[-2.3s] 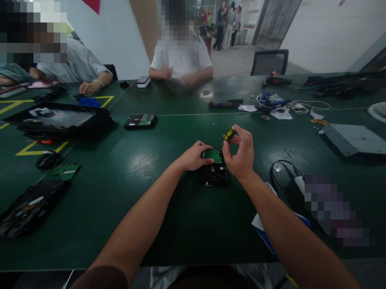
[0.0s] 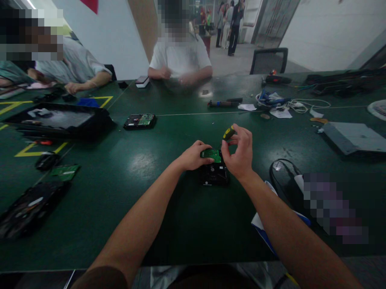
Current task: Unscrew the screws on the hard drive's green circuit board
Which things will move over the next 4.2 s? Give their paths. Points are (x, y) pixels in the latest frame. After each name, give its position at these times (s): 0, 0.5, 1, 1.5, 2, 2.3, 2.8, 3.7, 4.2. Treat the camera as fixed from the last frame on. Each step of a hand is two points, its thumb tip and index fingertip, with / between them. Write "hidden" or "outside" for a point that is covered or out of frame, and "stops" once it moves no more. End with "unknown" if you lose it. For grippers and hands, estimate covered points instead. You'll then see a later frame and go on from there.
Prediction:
yellow and black screwdriver: (228, 134) (229, 134) (229, 134) (230, 135) (230, 134) (228, 134) (224, 135) (218, 137) (222, 137)
right hand: (225, 143)/(234, 124) (225, 143)/(236, 123) (226, 142)/(235, 124) (226, 142)/(236, 124) (225, 143)/(236, 124) (230, 140)/(233, 124) (231, 128)/(228, 127) (218, 129)/(219, 129) (224, 129)/(226, 129)

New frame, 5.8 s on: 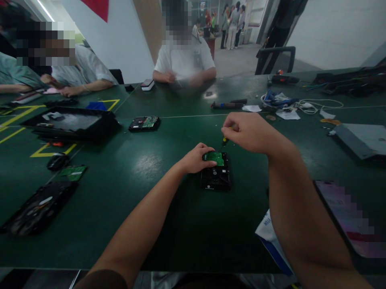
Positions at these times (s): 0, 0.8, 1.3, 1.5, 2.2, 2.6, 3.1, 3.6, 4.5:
right hand: (223, 129)/(224, 132) (221, 127)/(222, 132) (219, 130)/(223, 135) (220, 129)/(222, 133) (224, 131)/(225, 132) (224, 128)/(216, 129) (220, 128)/(220, 136) (225, 129)/(226, 131) (227, 138)/(222, 134)

